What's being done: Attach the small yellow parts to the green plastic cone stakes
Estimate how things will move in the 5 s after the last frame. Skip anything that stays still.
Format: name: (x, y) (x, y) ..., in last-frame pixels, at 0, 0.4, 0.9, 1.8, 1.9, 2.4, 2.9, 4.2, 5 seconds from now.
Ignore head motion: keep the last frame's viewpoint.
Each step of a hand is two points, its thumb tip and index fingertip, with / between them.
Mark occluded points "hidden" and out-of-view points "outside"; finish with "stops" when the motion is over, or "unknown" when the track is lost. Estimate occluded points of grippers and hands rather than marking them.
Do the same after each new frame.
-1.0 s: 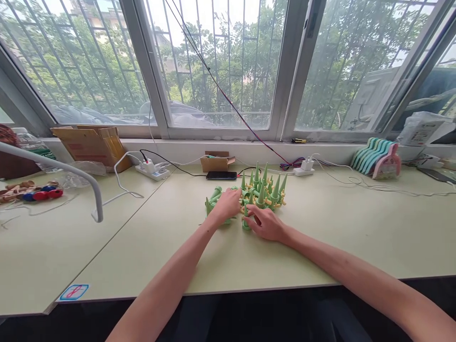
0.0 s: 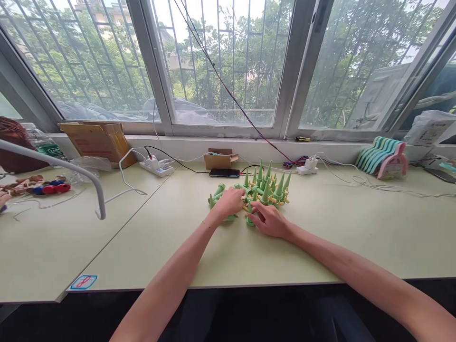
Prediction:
green plastic cone stake: (250, 215) (250, 214) (252, 208) (239, 199) (241, 201) (248, 209) (242, 203) stops
small yellow plastic part: hidden (247, 185) (248, 196) (248, 214) (249, 215) (249, 213) (249, 212) hidden (248, 211)
left hand: (240, 199)/(244, 200) (243, 188)/(250, 189) (252, 219)/(253, 205) (244, 202)/(239, 207) (246, 204)/(239, 210) (251, 212)/(243, 219) (246, 207)/(239, 212) stops
right hand: (251, 215)/(248, 208) (251, 216)/(248, 208) (253, 210)/(253, 206) (250, 216)/(246, 213) (250, 217)/(246, 213) (250, 216)/(249, 219) (252, 212)/(247, 211) stops

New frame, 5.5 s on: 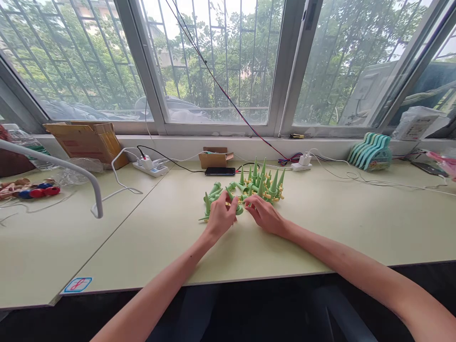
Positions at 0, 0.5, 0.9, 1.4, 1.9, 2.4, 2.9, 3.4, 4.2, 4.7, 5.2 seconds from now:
right hand: (249, 209)/(244, 205) (252, 208)/(247, 204) (253, 207)/(248, 204) (251, 208)/(248, 204) (250, 209)/(246, 207) (250, 210)/(241, 206) (248, 212)/(240, 207) (247, 212)/(245, 213) (248, 213)/(254, 220) (243, 221)/(248, 219) (244, 220)/(246, 218)

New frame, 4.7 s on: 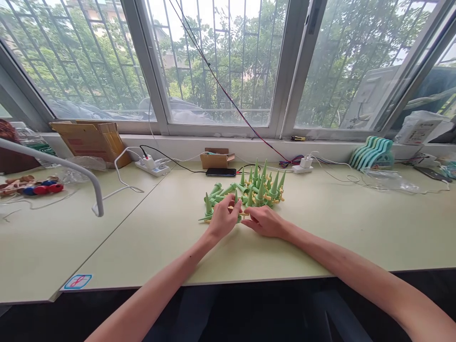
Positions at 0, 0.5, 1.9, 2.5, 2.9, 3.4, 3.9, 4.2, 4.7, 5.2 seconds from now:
green plastic cone stake: (238, 209) (239, 208) (241, 210) (240, 206) (242, 209) (243, 210) (241, 209) (243, 212) (244, 218) (245, 219)
left hand: (243, 201)/(239, 208) (245, 202)/(241, 208) (249, 211)/(242, 215) (246, 206)/(236, 214) (248, 210)/(241, 216) (241, 202)/(246, 213) (241, 198)/(238, 206) (242, 201)/(241, 207) (245, 205)/(244, 205) (246, 208)/(244, 206)
right hand: (243, 222)/(248, 220) (244, 221)/(246, 219) (248, 217)/(248, 223) (247, 215)/(251, 222) (249, 213)/(252, 222) (249, 211)/(254, 221) (251, 211)/(253, 217) (251, 212)/(254, 218) (250, 213)/(258, 218) (251, 211)/(259, 218)

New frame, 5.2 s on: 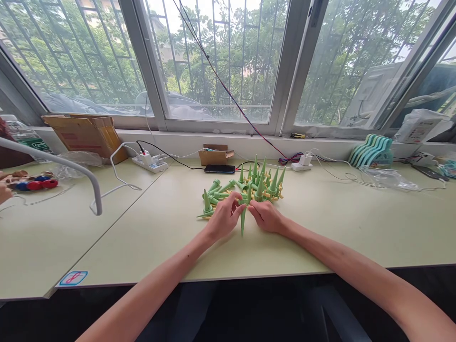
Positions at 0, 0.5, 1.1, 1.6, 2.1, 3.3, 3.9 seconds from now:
green plastic cone stake: (243, 217) (242, 214) (243, 203) (242, 204) (244, 205) (247, 210) (247, 204)
left hand: (245, 205)/(242, 203) (245, 205)/(243, 201) (240, 197)/(240, 197) (241, 194)/(239, 206) (242, 197)/(240, 207) (247, 205)/(247, 204) (247, 212)/(247, 192)

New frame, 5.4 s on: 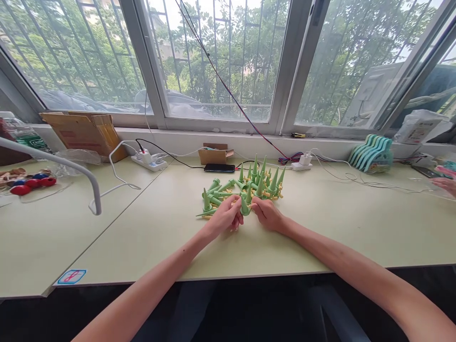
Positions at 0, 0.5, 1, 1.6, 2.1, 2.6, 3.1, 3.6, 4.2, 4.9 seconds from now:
left hand: (245, 198)/(245, 205) (249, 207)/(244, 202) (249, 209)/(244, 207) (237, 191)/(236, 215) (242, 195)/(245, 225) (244, 198)/(249, 222) (251, 207)/(247, 219) (252, 214)/(249, 214) (244, 209)/(254, 203) (248, 199)/(246, 203)

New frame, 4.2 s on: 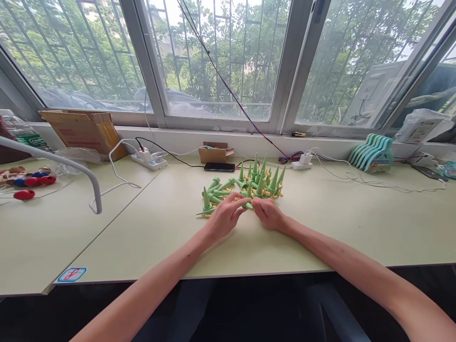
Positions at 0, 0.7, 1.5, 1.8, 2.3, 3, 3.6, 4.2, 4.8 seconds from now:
left hand: (244, 208)/(254, 202) (248, 198)/(246, 202) (251, 209)/(244, 206) (250, 209)/(246, 207) (251, 211)/(249, 207) (246, 202)/(245, 200) (244, 202)/(241, 201) (246, 205)/(242, 205) (245, 207)/(244, 204)
right hand: (254, 202)/(259, 213) (251, 204)/(256, 211) (252, 206)/(259, 214) (253, 203)/(260, 215) (255, 199)/(263, 214) (251, 202)/(250, 200) (250, 204)/(246, 198) (251, 204)/(248, 201) (251, 204)/(248, 201)

